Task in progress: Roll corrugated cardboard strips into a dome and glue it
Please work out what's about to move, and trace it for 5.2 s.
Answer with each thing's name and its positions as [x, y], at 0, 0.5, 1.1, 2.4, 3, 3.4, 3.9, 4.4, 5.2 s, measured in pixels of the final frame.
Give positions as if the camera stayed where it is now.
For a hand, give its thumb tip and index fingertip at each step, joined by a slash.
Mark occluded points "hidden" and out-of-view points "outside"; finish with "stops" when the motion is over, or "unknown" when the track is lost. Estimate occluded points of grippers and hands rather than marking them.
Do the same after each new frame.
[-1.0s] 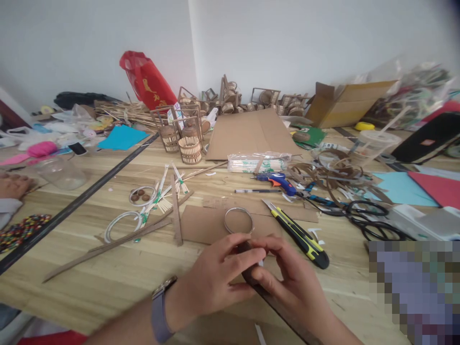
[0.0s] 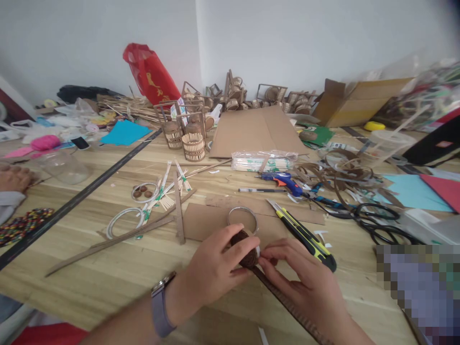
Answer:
left hand: [246, 261]/[257, 241] [244, 262]/[257, 241] [244, 264]/[258, 240] [243, 267]/[258, 244] [242, 266]/[256, 243] [245, 267]/[258, 243] [242, 267]/[257, 243] [245, 269]/[258, 243] [244, 273]/[258, 244]
right hand: [262, 257]/[260, 262] [261, 257]/[258, 264] [267, 253]/[262, 260] [274, 248]/[269, 257] [262, 251]/[263, 263] [255, 254]/[261, 262] [262, 250]/[260, 260] [263, 250]/[258, 258] [259, 259]/[255, 261]

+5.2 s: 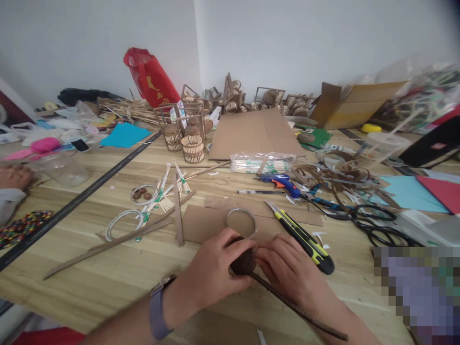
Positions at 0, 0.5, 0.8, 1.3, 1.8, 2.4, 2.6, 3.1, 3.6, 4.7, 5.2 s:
left hand: [243, 274]/[257, 246] [253, 284]/[258, 244] [253, 287]/[258, 247] [254, 287]/[260, 246] [255, 285]/[257, 245] [257, 290]/[260, 250] [254, 288]/[260, 248] [253, 286]/[260, 250] [246, 277]/[257, 238] [243, 274]/[248, 234] [246, 274]/[248, 233]
right hand: [257, 261]/[253, 262] [261, 252]/[255, 260] [261, 256]/[255, 263] [261, 253]/[256, 262] [264, 257]/[255, 260] [256, 262]/[260, 268] [264, 259]/[264, 270] [264, 256]/[265, 268] [256, 257]/[260, 266] unknown

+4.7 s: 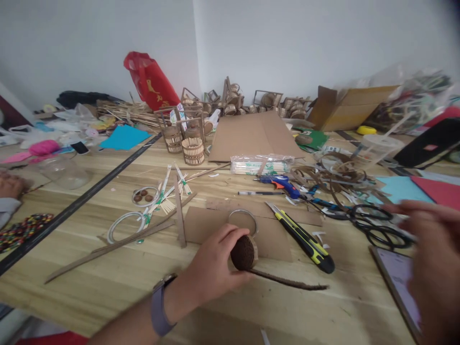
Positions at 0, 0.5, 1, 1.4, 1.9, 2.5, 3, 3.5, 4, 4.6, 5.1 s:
rolled corrugated cardboard coil: [243, 253] [243, 253] [239, 246] [240, 246] [255, 272] [256, 267] [245, 240] [244, 241] [245, 243] [220, 224] [219, 224]
left hand: [245, 274]/[250, 234] [248, 274]/[250, 233] [244, 264]/[245, 227] [247, 265]/[248, 227] [265, 307]/[267, 253] [258, 289]/[262, 245] [234, 251]/[246, 219] [240, 252]/[245, 221] [243, 255]/[244, 222] [231, 232]/[222, 209] [233, 232]/[222, 209]

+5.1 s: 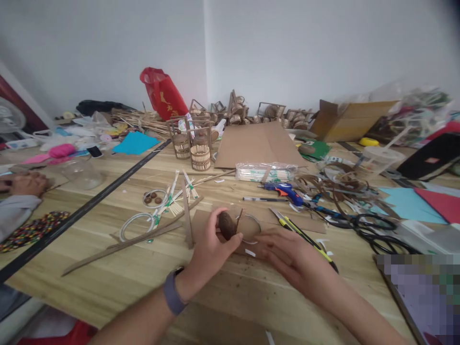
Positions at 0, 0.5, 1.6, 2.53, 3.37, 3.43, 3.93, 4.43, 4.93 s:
rolled corrugated cardboard coil: [227, 226] [231, 230] [242, 248] hidden [252, 272] [252, 273] [256, 283] [250, 295] [246, 293]
white double-sided tape roll: [137, 229] [137, 229] [137, 229] [138, 190] [262, 224] [263, 225] [266, 235] [282, 250] [282, 258]
left hand: [240, 235]/[230, 212] [244, 241]/[233, 215] [260, 272]/[242, 224] unknown
right hand: [265, 256]/[251, 251] [284, 234]/[277, 233] [218, 199]/[218, 203] [151, 204]/[148, 204] [257, 253]/[249, 251] [257, 253]/[248, 249] [282, 240]/[281, 227] [292, 224]/[296, 254] [289, 235]/[292, 261]

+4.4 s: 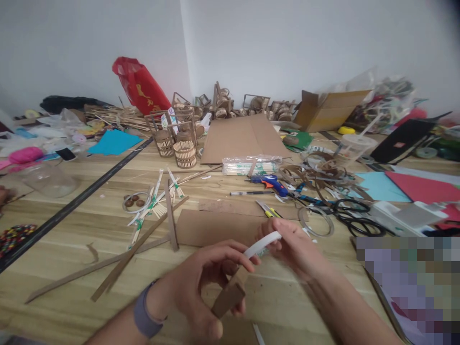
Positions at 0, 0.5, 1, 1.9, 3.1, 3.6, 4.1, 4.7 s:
rolled corrugated cardboard coil: [230, 296] [224, 296] [234, 298] [232, 280] [236, 265] [238, 269] [239, 271] [236, 265]
white double-sided tape roll: [262, 244] [261, 254] [254, 264] [244, 236] [231, 222] [233, 225] [235, 227] [231, 223]
left hand: outside/[250, 272] outside/[254, 279] outside/[261, 290] [240, 339]/[253, 268] [242, 293]/[244, 245] [242, 294]/[244, 251] [244, 294]/[248, 251] [241, 283]/[245, 241]
right hand: [273, 217]/[279, 245] [270, 228]/[274, 252] [259, 241]/[265, 260] [262, 235]/[251, 230] [270, 215]/[266, 216] [261, 226]/[249, 220] [262, 226]/[258, 230] [280, 212]/[278, 216]

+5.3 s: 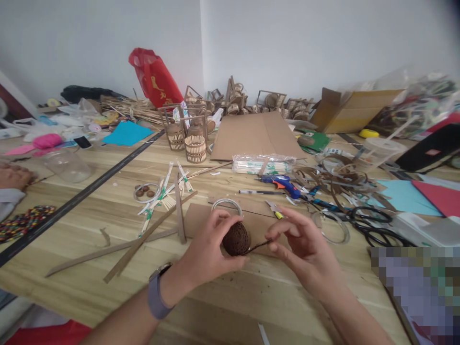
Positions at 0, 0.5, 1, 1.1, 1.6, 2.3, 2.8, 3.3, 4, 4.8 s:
rolled corrugated cardboard coil: [236, 240] [244, 246] [240, 245] [242, 246] [243, 245] [244, 246] [244, 246] [244, 246] [245, 249] [239, 239]
short strip of white tape: hidden hidden hidden hidden [275, 238] [259, 252] [258, 247] [259, 243] [257, 245] [252, 238]
left hand: [243, 257]/[244, 221] [245, 265]/[256, 229] [259, 281]/[253, 223] [258, 273]/[253, 226] [257, 271]/[253, 223] [258, 275]/[252, 225] [259, 277]/[252, 225] [261, 278]/[252, 226] [262, 283]/[253, 227] [245, 259]/[242, 220]
right hand: [274, 242]/[278, 209] [264, 240]/[272, 216] [257, 246]/[262, 223] [256, 246]/[262, 223] [281, 239]/[275, 236] [263, 245]/[261, 248] [258, 244]/[259, 249] [257, 246]/[257, 243] [258, 248]/[259, 247] [261, 242]/[256, 244]

